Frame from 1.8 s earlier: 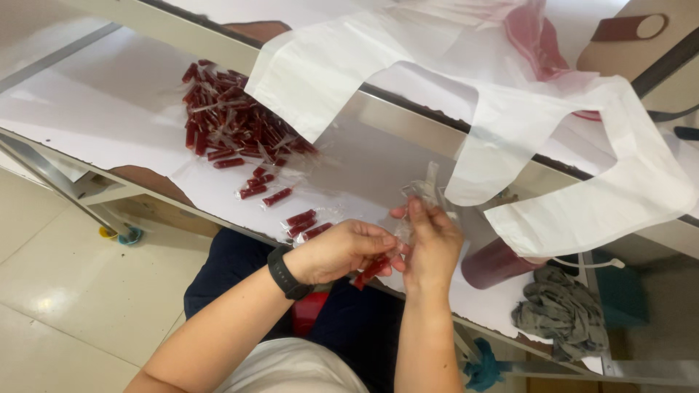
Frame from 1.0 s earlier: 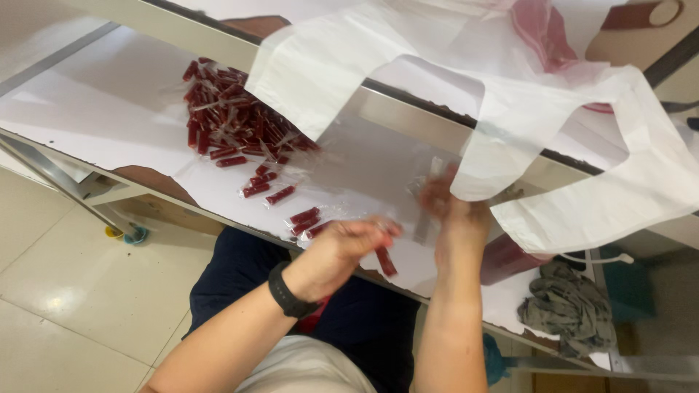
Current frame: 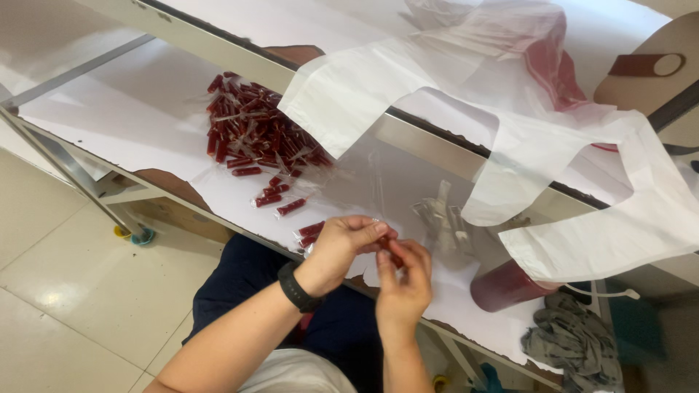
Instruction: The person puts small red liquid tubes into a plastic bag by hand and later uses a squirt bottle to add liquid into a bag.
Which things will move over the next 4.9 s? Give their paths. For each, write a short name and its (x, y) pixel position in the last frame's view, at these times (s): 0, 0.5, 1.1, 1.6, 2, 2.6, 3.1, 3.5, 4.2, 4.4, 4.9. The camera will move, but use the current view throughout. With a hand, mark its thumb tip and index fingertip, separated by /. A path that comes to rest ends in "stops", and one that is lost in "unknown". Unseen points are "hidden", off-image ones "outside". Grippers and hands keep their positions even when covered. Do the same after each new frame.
small red liquid tube with clear plastic tail: (392, 253) (365, 286) (334, 275) (364, 265) (370, 267) (371, 263) (366, 251) (370, 286) (368, 257) (375, 245) (379, 240)
left hand: (382, 224)/(391, 230) (369, 241)/(368, 233) (344, 273)/(349, 273) (367, 240)/(382, 242) (372, 250)/(378, 256) (373, 243)/(373, 244) (386, 253)/(371, 255) (384, 289)/(375, 279) (395, 228)/(400, 220) (386, 214)/(392, 207) (382, 224)/(391, 208)
right hand: (384, 254)/(395, 236) (357, 283)/(349, 276) (424, 264)/(425, 257) (363, 248)/(374, 238) (378, 263)/(382, 260) (375, 273)/(375, 270) (442, 266)/(424, 274) (483, 235)/(466, 242) (419, 233)/(408, 235) (410, 232)/(417, 218) (392, 234)/(387, 235)

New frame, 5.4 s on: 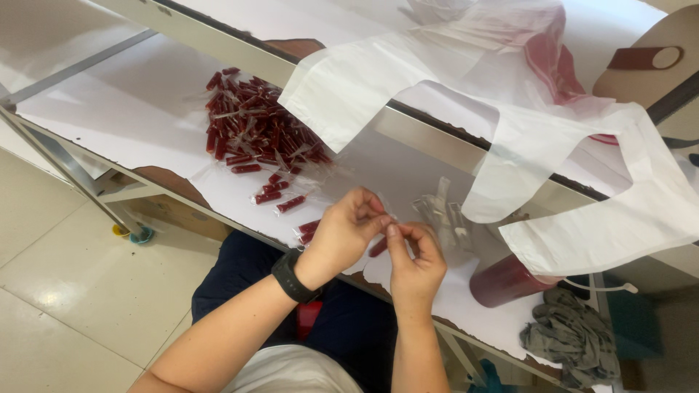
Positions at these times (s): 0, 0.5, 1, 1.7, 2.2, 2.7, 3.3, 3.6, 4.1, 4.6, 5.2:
small red liquid tube with clear plastic tail: (379, 247) (384, 245) (379, 243) (373, 232) (368, 236) (379, 249) (368, 253) (367, 249) (372, 256) (371, 275) (301, 206)
left hand: (387, 216)/(378, 208) (387, 218)/(379, 206) (385, 228)/(378, 218) (387, 230)/(388, 213) (382, 227)/(383, 215) (383, 227)/(384, 204) (379, 227)/(377, 211) (377, 232)/(390, 233) (394, 258)/(396, 256) (388, 277)/(389, 279) (313, 199)/(313, 196)
right hand: (391, 230)/(391, 228) (399, 231)/(398, 224) (401, 239)/(386, 241) (398, 231)/(389, 228) (395, 233)/(402, 231) (391, 233)/(386, 231) (388, 237)/(386, 234) (408, 241)/(405, 237) (424, 236)/(424, 234) (450, 228)/(449, 232) (361, 238)/(364, 230)

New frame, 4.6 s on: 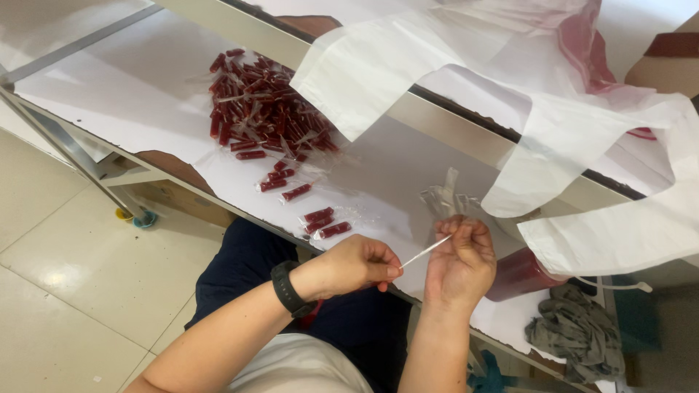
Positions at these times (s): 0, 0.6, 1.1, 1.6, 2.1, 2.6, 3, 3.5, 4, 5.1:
small red liquid tube with clear plastic tail: (382, 272) (309, 197) (315, 197) (324, 198) stops
small red liquid tube with clear plastic tail: (319, 225) (319, 225) (346, 240) (375, 255) (380, 268) (392, 251) (389, 237) (372, 258) (381, 280) (364, 246)
left hand: (398, 273)/(398, 275) (321, 191)/(321, 187) (366, 211)/(365, 203) (385, 219)/(396, 231) (398, 238)/(410, 247) (389, 225)/(397, 238) (384, 212)/(391, 216) (385, 229)/(389, 234) (380, 249)/(385, 252) (374, 228)/(383, 233)
right hand: (465, 225)/(463, 229) (369, 231)/(373, 223) (374, 200)/(374, 195) (414, 202)/(408, 203) (426, 203)/(421, 208) (416, 237)/(384, 244) (408, 234)/(377, 228) (382, 259)/(379, 240) (375, 245)/(368, 251) (378, 244)/(385, 242)

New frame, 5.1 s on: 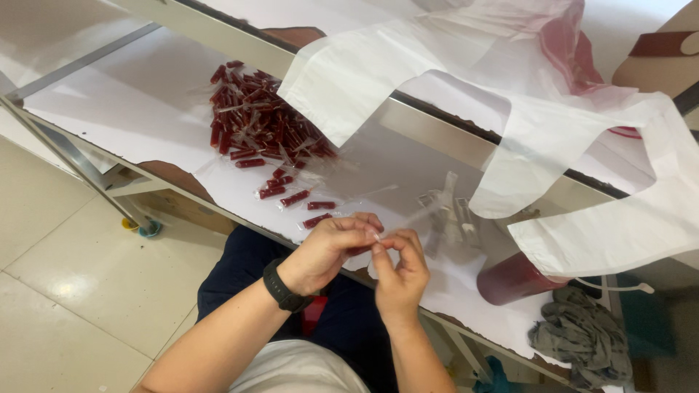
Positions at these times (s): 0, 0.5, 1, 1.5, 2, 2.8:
small red liquid tube with clear plastic tail: (359, 250) (360, 254) (366, 254) (373, 246) (366, 271) (426, 276)
left hand: (369, 233)/(379, 237) (377, 242)/(378, 238) (377, 233)/(378, 233) (370, 225)/(375, 235) (389, 277)/(372, 275) (398, 227)/(404, 221)
right hand: (374, 248)/(380, 246) (384, 247)/(381, 242) (385, 243)/(380, 245) (425, 257)/(416, 257) (453, 252)/(443, 257) (404, 239)/(397, 239)

